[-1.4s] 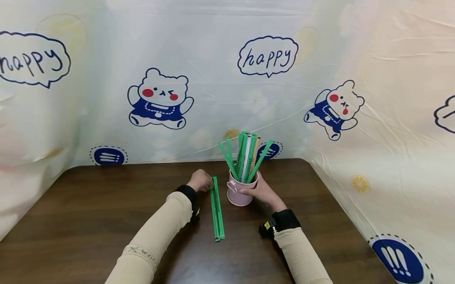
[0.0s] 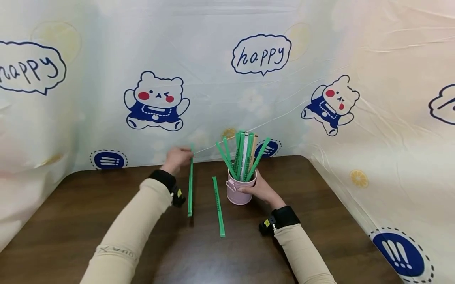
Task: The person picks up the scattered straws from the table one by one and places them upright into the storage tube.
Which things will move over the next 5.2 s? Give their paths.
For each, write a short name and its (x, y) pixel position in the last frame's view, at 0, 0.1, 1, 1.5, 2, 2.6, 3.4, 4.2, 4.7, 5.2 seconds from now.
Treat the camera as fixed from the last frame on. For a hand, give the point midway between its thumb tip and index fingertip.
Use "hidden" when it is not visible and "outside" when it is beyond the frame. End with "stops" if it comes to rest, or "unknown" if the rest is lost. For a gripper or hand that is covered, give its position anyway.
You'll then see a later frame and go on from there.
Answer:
green paper-wrapped straw: (191, 181) (193, 159) (242, 162) hidden hidden hidden hidden hidden hidden hidden
green paper-wrapped straw: (218, 207) (218, 207) (218, 207) (218, 207) (218, 207) (218, 207) (212, 205) (194, 170) (231, 130) (239, 160)
left hand: (186, 151) (183, 130) (239, 142) (227, 143) (202, 154) (206, 182) (207, 186) (187, 144) (221, 112) (230, 147)

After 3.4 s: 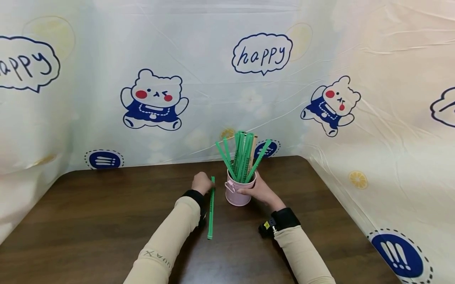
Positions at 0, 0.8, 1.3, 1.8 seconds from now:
green paper-wrapped straw: (212, 207) (194, 172) (234, 132) (241, 162)
left hand: (206, 187) (186, 144) (221, 112) (229, 148)

